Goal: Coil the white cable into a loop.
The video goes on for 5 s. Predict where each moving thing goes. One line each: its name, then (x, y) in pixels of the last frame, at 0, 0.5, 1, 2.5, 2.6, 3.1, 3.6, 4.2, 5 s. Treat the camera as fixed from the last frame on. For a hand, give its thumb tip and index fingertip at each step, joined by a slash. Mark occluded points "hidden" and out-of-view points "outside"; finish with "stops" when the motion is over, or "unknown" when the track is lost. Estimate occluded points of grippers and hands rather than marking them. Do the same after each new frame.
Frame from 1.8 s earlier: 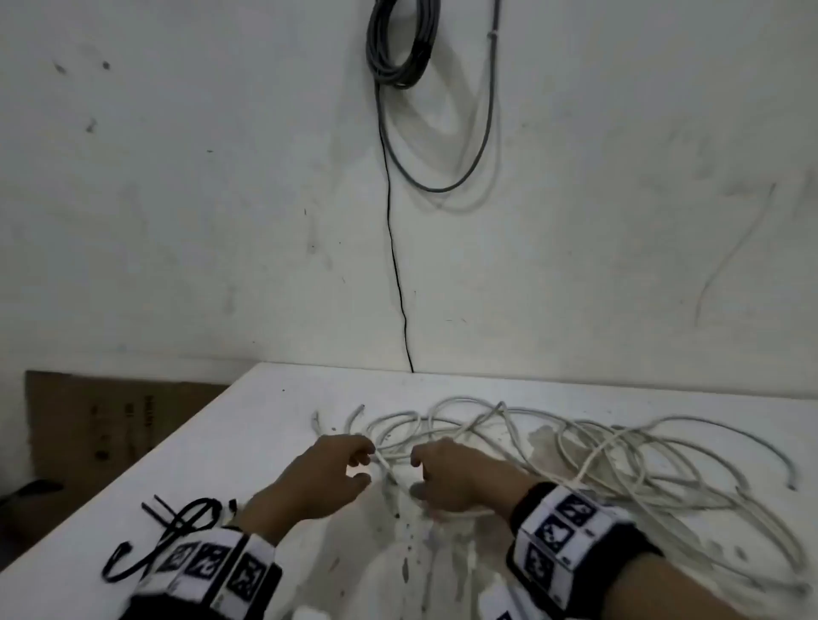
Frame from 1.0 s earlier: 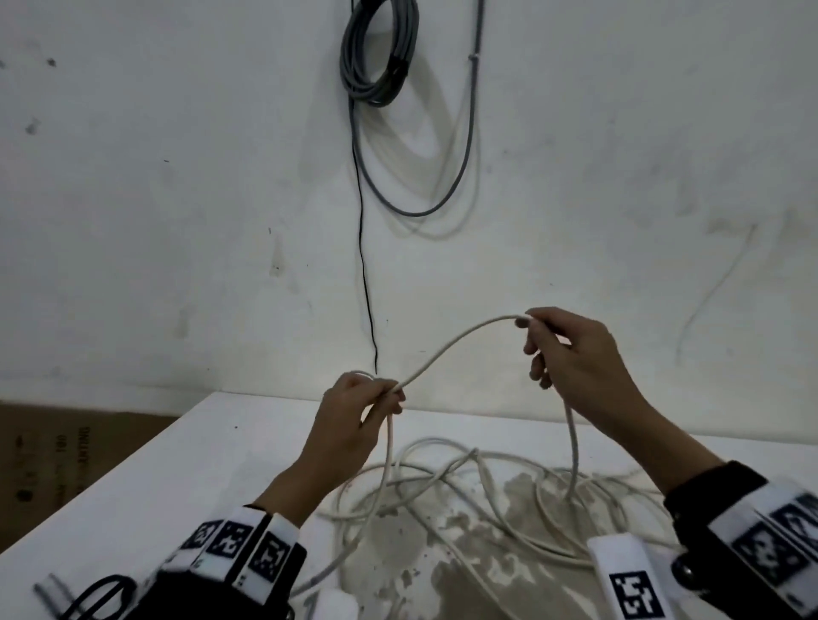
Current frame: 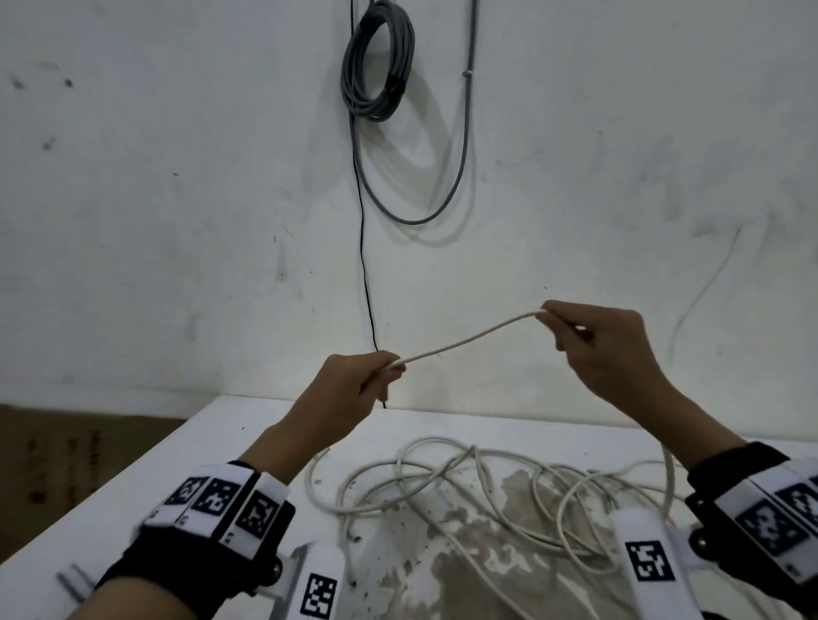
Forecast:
white cable: (479, 335) (483, 302) (344, 355) (443, 397) (445, 407) (438, 433) (452, 428) (334, 342) (401, 384)
left hand: (394, 368)/(401, 370) (354, 369)/(345, 405) (418, 324)/(425, 295) (402, 347)/(414, 375) (410, 357)/(415, 388) (423, 379)/(433, 399) (428, 387)/(436, 398) (282, 316)/(288, 330) (441, 407)/(416, 421)
right hand: (542, 312)/(540, 317) (588, 313)/(583, 342) (431, 419)/(428, 428) (475, 332)/(445, 373) (476, 334)/(456, 381) (449, 392)/(436, 386) (461, 376)/(446, 374) (490, 426)/(494, 435) (449, 403)/(475, 403)

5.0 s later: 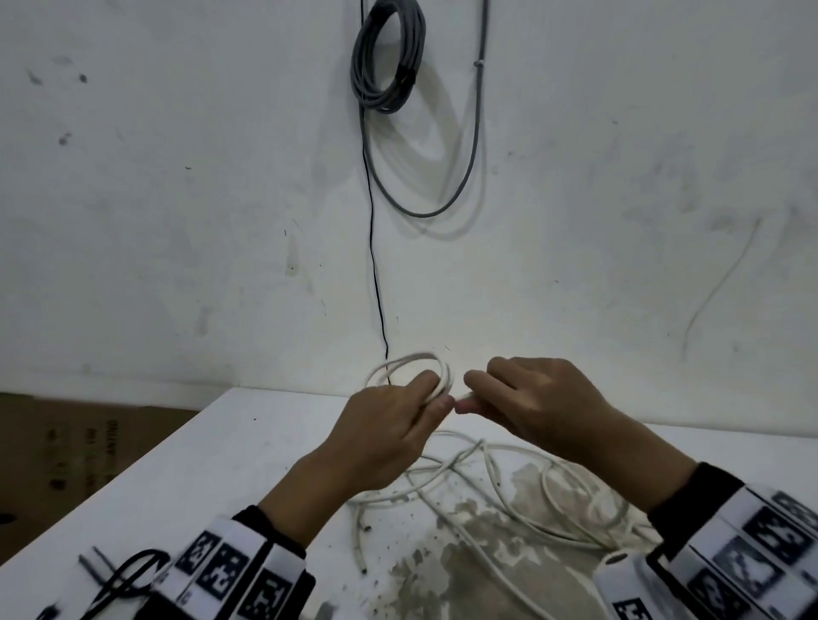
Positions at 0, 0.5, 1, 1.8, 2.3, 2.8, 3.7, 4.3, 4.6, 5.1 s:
white cable: (412, 376) (417, 389) (436, 405) (437, 408) (440, 405) (298, 311) (389, 375) (356, 357) (338, 345) (330, 349)
left hand: (452, 399)/(427, 412) (443, 399)/(419, 431) (397, 340)/(417, 365) (389, 333)/(394, 389) (405, 338)/(408, 384) (229, 283)/(242, 308) (429, 380)/(417, 408) (328, 296)/(343, 323) (273, 286)/(278, 304) (380, 375)/(373, 349)
right hand: (460, 395)/(485, 395) (476, 374)/(472, 369) (460, 347)/(440, 369) (461, 348)/(445, 376) (464, 347)/(454, 377) (489, 450)/(495, 471) (451, 387)/(459, 390) (472, 403)/(460, 356) (420, 460)/(405, 440) (452, 463)/(401, 453)

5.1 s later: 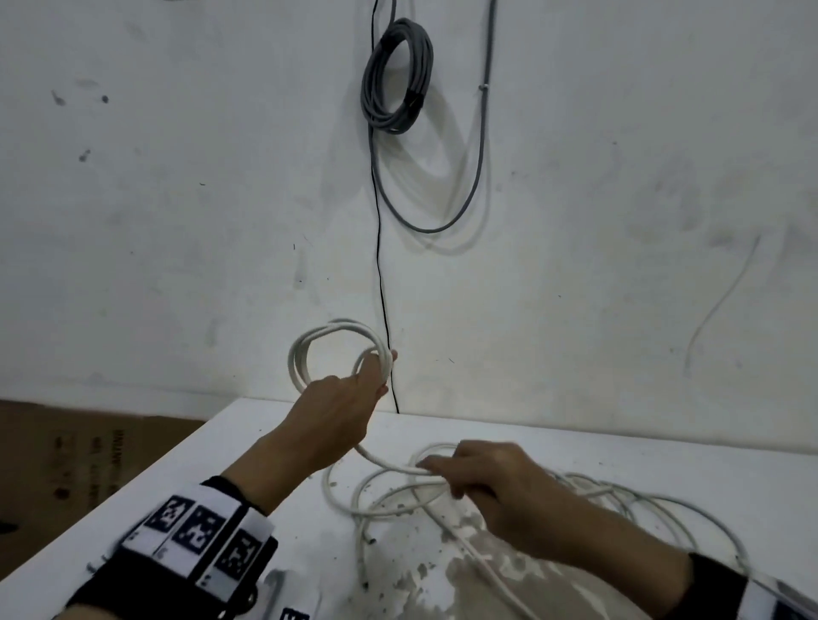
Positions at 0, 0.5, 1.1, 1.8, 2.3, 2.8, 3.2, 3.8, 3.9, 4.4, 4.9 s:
white cable: (340, 360) (418, 447) (425, 447) (411, 406) (420, 425) (427, 446) (425, 443) (455, 460) (453, 468) (444, 452) (462, 476)
left hand: (388, 386)/(381, 361) (424, 381)/(422, 427) (401, 407)/(419, 408) (390, 350)/(409, 369) (400, 351)/(413, 378) (413, 373)/(417, 402) (407, 374)/(410, 408) (418, 395)/(452, 424) (419, 403)/(451, 432) (405, 385)/(426, 418) (421, 406)/(450, 401)
right hand: (459, 474)/(409, 464) (479, 387)/(483, 399) (467, 369)/(441, 369) (485, 402)/(472, 395) (485, 378)/(473, 446) (445, 408)/(432, 413) (425, 400)/(444, 420) (456, 380)/(471, 432) (453, 387)/(455, 441) (463, 398)/(437, 404) (463, 387)/(475, 441)

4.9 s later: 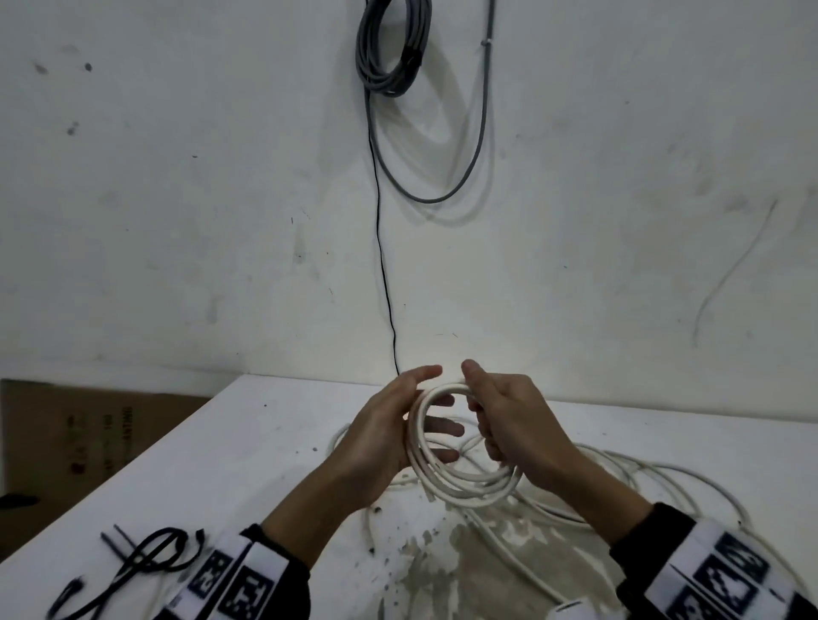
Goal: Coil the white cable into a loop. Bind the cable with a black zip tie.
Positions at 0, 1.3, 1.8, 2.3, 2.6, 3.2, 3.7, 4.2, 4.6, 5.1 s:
white cable: (464, 446) (94, 585) (149, 564) (314, 514) (427, 508) (497, 489) (482, 482) stops
black zip tie: hidden hidden (222, 517) (329, 449) (446, 444) (494, 436) (484, 415) (505, 413) (492, 430) (496, 428)
left hand: (422, 377)/(452, 372) (115, 489)/(80, 535) (163, 477)/(134, 519) (313, 432)/(299, 472) (420, 425)/(411, 471) (480, 415)/(484, 444) (470, 419)/(484, 435) (473, 420)/(483, 434) (472, 420)/(485, 429) (482, 425)/(493, 431)
right hand: (464, 358)/(477, 412) (205, 515)/(204, 518) (238, 470)/(243, 479) (335, 435)/(328, 430) (434, 431)/(431, 427) (501, 444)/(492, 412) (477, 455)/(471, 410) (512, 395)/(487, 432) (491, 426)/(508, 458) (498, 426)/(507, 457)

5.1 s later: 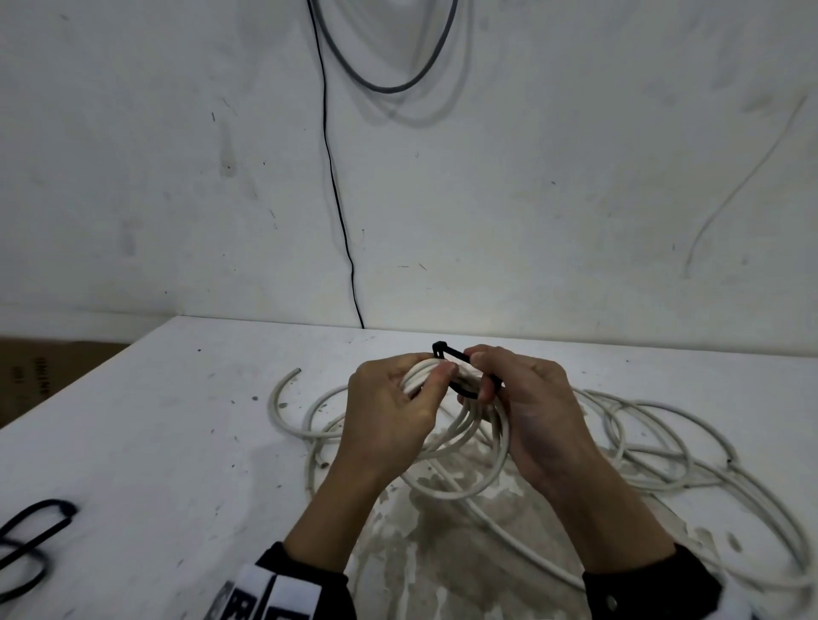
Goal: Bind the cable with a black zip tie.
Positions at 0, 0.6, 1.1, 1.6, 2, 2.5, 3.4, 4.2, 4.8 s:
white cable: (451, 431) (461, 427) (451, 445) (463, 441) (469, 443) (484, 445) (470, 421) (471, 427) (454, 445)
black zip tie: (467, 366) (465, 366) (485, 408) (486, 362) (508, 361) (511, 355) (506, 351) (495, 338) (483, 347)
left hand: (450, 362)/(463, 369) (468, 377)/(470, 376) (478, 409)/(493, 410) (480, 378)/(493, 383) (497, 385)/(509, 396) (482, 363)/(482, 400) (445, 318)/(426, 392) (482, 409)/(486, 321) (467, 360)/(475, 365)
right hand: (469, 362)/(480, 400) (466, 354)/(480, 392) (477, 369)/(472, 379) (519, 321)/(503, 328) (510, 341)/(514, 342) (526, 330)/(519, 353) (522, 331)/(505, 346) (510, 312)/(504, 319) (487, 331)/(482, 354)

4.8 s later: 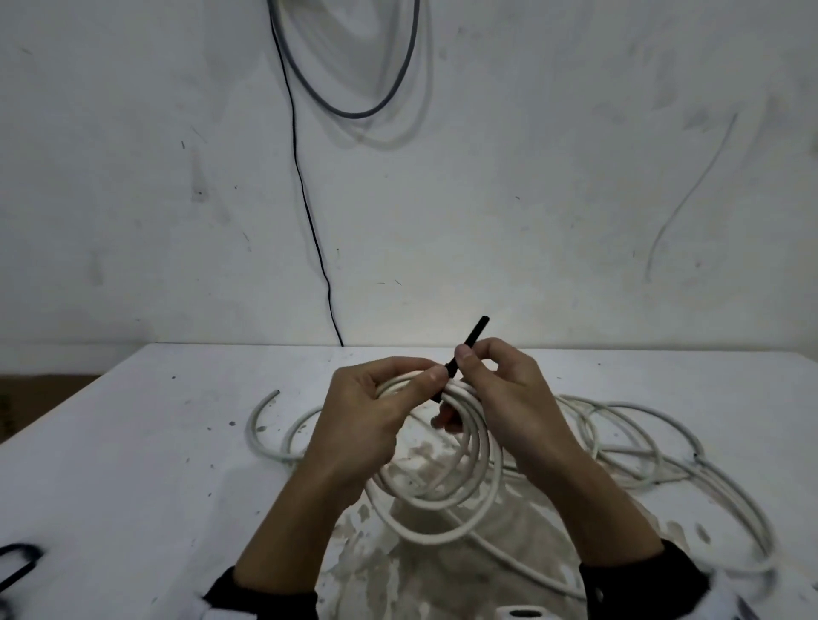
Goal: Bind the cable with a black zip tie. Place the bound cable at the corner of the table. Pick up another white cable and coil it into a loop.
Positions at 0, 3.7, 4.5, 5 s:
white cable: (435, 458) (741, 363) hidden hidden
black zip tie: (459, 358) (785, 361) hidden hidden
white cable: (498, 557) (498, 557) (390, 244) (407, 233)

